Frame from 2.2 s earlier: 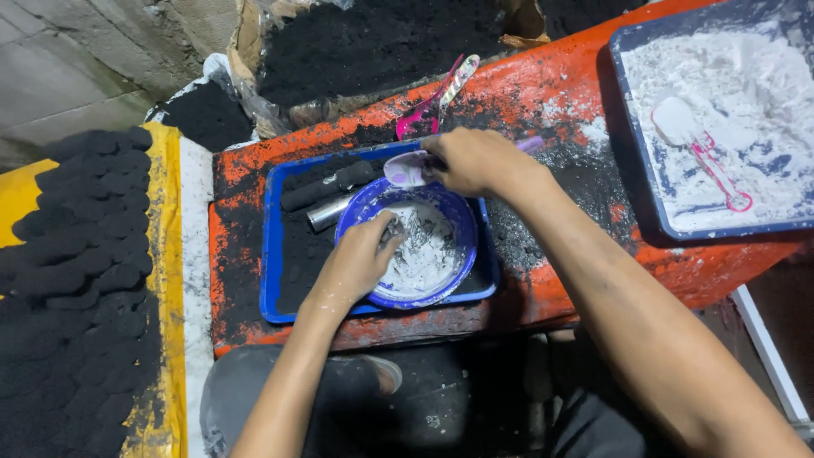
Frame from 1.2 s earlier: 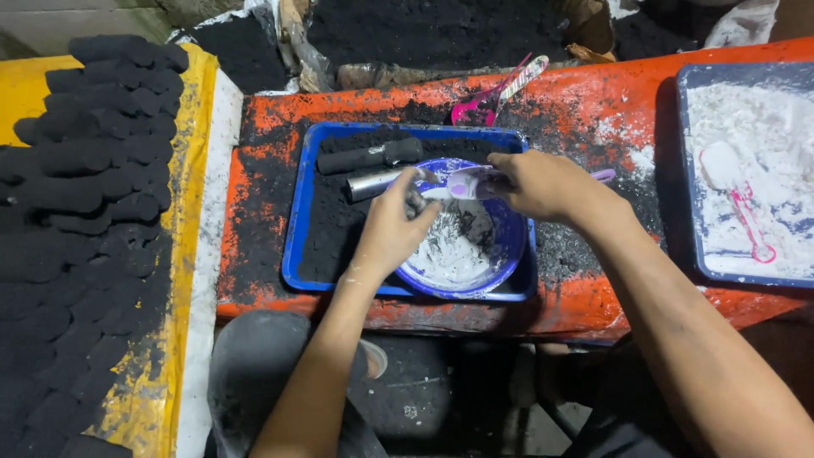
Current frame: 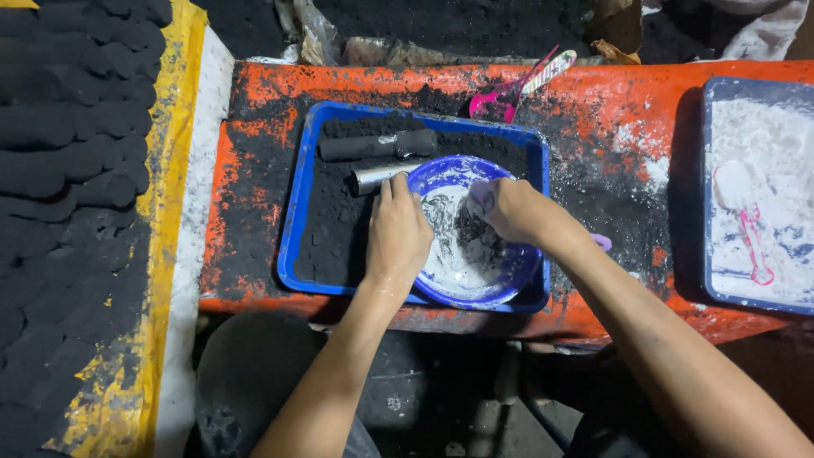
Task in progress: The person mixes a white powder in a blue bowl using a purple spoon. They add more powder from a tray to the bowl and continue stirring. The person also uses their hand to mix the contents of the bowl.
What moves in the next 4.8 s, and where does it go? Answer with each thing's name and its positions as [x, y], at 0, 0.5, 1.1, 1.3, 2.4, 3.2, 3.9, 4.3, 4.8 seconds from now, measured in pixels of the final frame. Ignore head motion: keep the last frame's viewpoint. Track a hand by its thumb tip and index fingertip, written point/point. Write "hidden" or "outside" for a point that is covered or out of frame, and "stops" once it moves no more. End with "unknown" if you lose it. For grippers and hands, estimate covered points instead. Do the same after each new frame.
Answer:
purple plastic spoon: [524, 216] [515, 213] [485, 205] [486, 220] [561, 207] [576, 222] [547, 267] [534, 274] [529, 294]
left hand: [413, 196]/[406, 179] [414, 195]/[405, 179] [402, 192]/[402, 175] [403, 189]/[399, 173] [418, 184]/[404, 170] [436, 191]/[426, 172] [422, 194]/[413, 178] [421, 192]/[411, 176] [415, 192]/[403, 176]
right hand: [478, 214]/[484, 200] [480, 207]/[480, 189] [443, 206]/[454, 220] [451, 231]/[450, 226] [527, 212]/[539, 199] [532, 228]/[531, 240] [510, 273]/[524, 284] [495, 285]/[507, 294] [471, 289]/[495, 299]

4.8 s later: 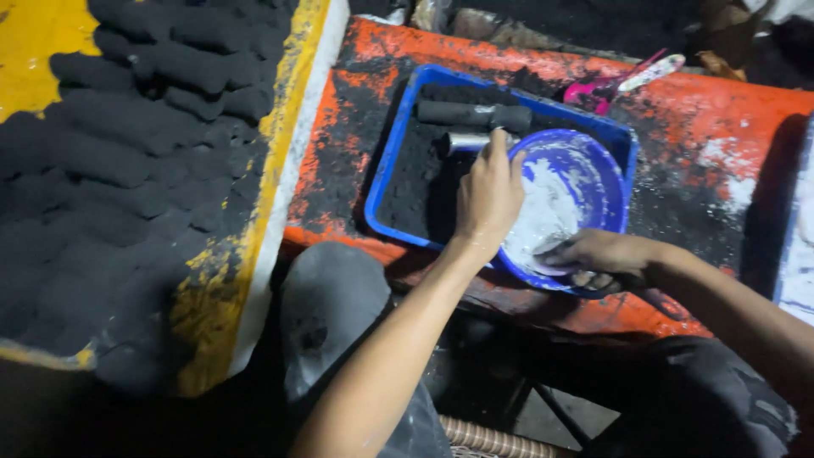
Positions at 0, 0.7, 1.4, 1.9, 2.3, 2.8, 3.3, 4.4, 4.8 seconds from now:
purple plastic spoon: [604, 276] [571, 230] [636, 254] [630, 207] [679, 203] [689, 204] [680, 198] [707, 174] [602, 248]
left hand: [520, 156]/[509, 141] [504, 156]/[490, 141] [514, 153]/[496, 137] [516, 153]/[498, 138] [514, 154]/[496, 138] [513, 154]/[493, 134] [516, 154]/[494, 133] [512, 159]/[498, 140] [510, 162]/[497, 142]
right hand: [544, 262]/[567, 276] [549, 210]/[566, 231] [612, 219]/[633, 255] [612, 203]/[612, 194] [606, 195]/[615, 169] [616, 204]/[614, 201] [608, 210]/[633, 199] [672, 186]/[664, 143] [593, 237]/[587, 206]

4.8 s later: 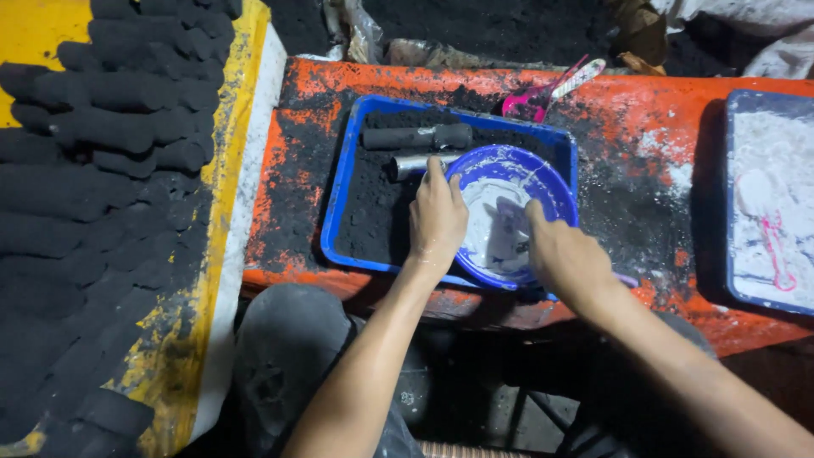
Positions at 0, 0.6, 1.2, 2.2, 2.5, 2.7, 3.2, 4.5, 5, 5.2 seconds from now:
purple plastic spoon: [553, 252] [539, 225] [608, 225] [558, 256] [579, 263] [598, 229] [550, 223] [528, 190] [532, 242] [538, 248]
right hand: [543, 243]/[534, 213] [507, 218]/[506, 215] [581, 221]/[574, 203] [537, 232]/[541, 221] [547, 246]/[547, 253] [559, 217]/[565, 232] [536, 208]/[544, 205] [510, 199]/[498, 193] [501, 238]/[480, 207] [513, 246]/[490, 217]

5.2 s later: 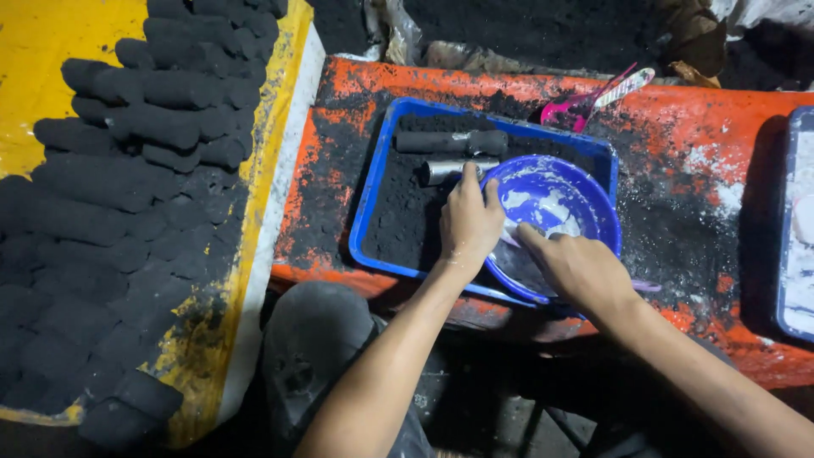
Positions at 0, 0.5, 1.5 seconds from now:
purple plastic spoon: [572, 263] [621, 259] [618, 227]
right hand: [545, 259]/[523, 227] [571, 252]/[574, 231] [569, 207]/[589, 209]

